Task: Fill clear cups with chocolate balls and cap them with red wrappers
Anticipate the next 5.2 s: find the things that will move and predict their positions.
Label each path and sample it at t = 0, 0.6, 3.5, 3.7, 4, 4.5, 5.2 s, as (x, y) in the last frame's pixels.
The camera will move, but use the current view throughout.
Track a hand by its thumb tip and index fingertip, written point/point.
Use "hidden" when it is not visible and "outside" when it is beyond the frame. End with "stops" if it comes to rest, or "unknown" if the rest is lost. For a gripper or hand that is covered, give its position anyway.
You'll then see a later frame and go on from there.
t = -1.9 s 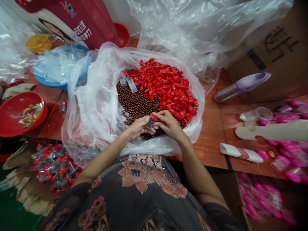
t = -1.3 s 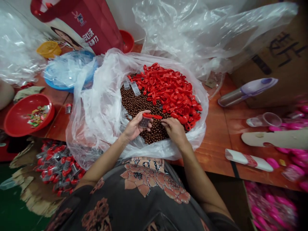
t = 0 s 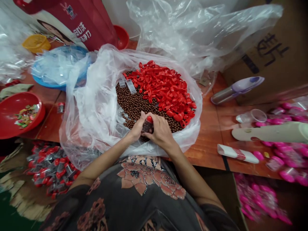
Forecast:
clear cup of chocolate balls: (147, 127) (145, 124) (62, 116) stops
clear plastic cup: hidden hidden (130, 116) (132, 114) (127, 112) (126, 106) (151, 117)
clear plastic cup: (131, 87) (131, 87) (149, 102) (144, 101) (144, 106) (145, 95) (145, 95)
left hand: (144, 111)/(156, 115) (143, 112)/(148, 111) (132, 120)/(133, 118) (133, 117)/(132, 114) (137, 112)/(134, 110) (131, 111)/(129, 103) (152, 120)/(152, 117)
right hand: (144, 131)/(150, 113) (139, 127)/(142, 115) (155, 95)/(154, 101) (154, 93)/(154, 99) (143, 104)/(144, 108) (158, 94)/(159, 89) (171, 119)/(173, 115)

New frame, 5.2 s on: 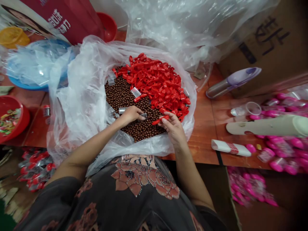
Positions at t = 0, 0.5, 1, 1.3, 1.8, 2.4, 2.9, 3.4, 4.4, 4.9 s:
clear plastic cup: (143, 116) (154, 113) (148, 114) (146, 118) (142, 118) (142, 119) (141, 121) (136, 129) (123, 126) hidden
red plastic cap: (161, 120) (165, 119) (162, 115) (151, 111) (144, 114) (145, 115) (143, 114) (139, 121) (123, 120) hidden
left hand: (145, 119)/(145, 116) (156, 116)/(155, 113) (147, 118)/(145, 113) (144, 123)/(144, 116) (142, 123)/(142, 115) (143, 124)/(142, 116) (140, 118)/(141, 116) (137, 115)/(143, 112) (118, 112)/(125, 110) unknown
right hand: (163, 119)/(165, 113) (168, 119)/(170, 112) (163, 115)/(165, 108) (152, 114)/(152, 107) (144, 123)/(142, 110) (150, 117)/(144, 113) (137, 129)/(139, 110) (146, 120)/(146, 113) (128, 135)/(130, 116) (146, 105)/(143, 103)

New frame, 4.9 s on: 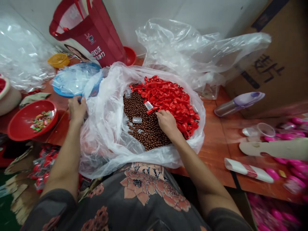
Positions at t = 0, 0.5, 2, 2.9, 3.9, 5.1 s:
clear plastic cup: (137, 120) (140, 121) (151, 122) (148, 132) (147, 135) hidden
red plastic cap: (152, 110) (149, 112) (154, 119) (152, 126) (147, 129) hidden
right hand: (159, 116)/(156, 114) (151, 114)/(150, 111) (157, 122)/(153, 115) (151, 134)/(152, 122) (143, 138)/(147, 127) (160, 118)/(160, 116)

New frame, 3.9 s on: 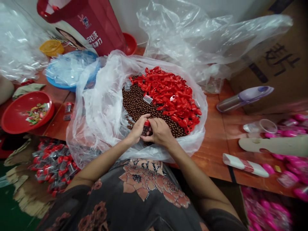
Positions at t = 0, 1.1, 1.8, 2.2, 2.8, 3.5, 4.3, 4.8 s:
clear plastic cup: (148, 99) (147, 98) (148, 112) (159, 111) (156, 118) (156, 123) (154, 129) (146, 128)
red plastic cap: hidden hidden (162, 125) (174, 120) (169, 119) (159, 118) (155, 122) (150, 121)
left hand: (146, 115)/(150, 114) (141, 94)/(145, 94) (149, 115)/(151, 113) (158, 114)/(158, 112) (156, 123)/(157, 117) (155, 125)/(158, 119) (151, 116)/(155, 126) (146, 116)/(151, 119)
right hand: (142, 133)/(147, 122) (161, 113)/(161, 110) (165, 127)/(164, 124) (172, 124)/(172, 118) (171, 118)/(170, 110) (156, 128)/(158, 115) (150, 132)/(153, 119) (160, 124)/(158, 125)

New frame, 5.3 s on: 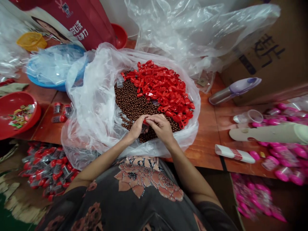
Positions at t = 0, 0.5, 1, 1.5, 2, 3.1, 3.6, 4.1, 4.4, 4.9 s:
clear plastic cup: (145, 128) (146, 127) (148, 128) (100, 111) hidden hidden hidden hidden hidden hidden
red plastic cap: (145, 121) (149, 120) (148, 120) (99, 103) hidden hidden hidden hidden hidden hidden
uncapped cup of chocolate balls: hidden hidden hidden hidden hidden hidden hidden hidden (63, 123) (83, 117)
left hand: (144, 115)/(152, 118) (145, 113)/(153, 116) (146, 114)/(152, 117) (91, 100)/(98, 103) (74, 105)/(69, 101) (56, 120)/(55, 116) (67, 128)/(64, 122) (62, 130)/(60, 125) (58, 130)/(58, 128) (53, 133)/(48, 130)
right hand: (148, 120)/(145, 120) (153, 123)/(152, 117) (144, 131)/(146, 116) (144, 127)/(146, 112) (146, 128)/(145, 119) (120, 126)/(112, 120) (102, 126)/(110, 125) (70, 121)/(73, 121) (65, 127)/(58, 117) (79, 120)/(81, 109)

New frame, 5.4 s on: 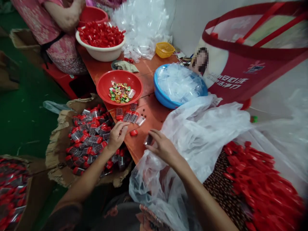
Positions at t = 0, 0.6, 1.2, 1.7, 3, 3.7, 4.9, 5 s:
left hand: (126, 128)/(130, 125) (109, 135)/(109, 128) (154, 98)/(151, 92) unknown
right hand: (147, 144)/(146, 131) (174, 124)/(181, 120) (155, 113)/(165, 107) (151, 114)/(161, 104) (139, 106)/(139, 96) (139, 112)/(138, 110) (146, 111)/(147, 114) (147, 111)/(148, 114)

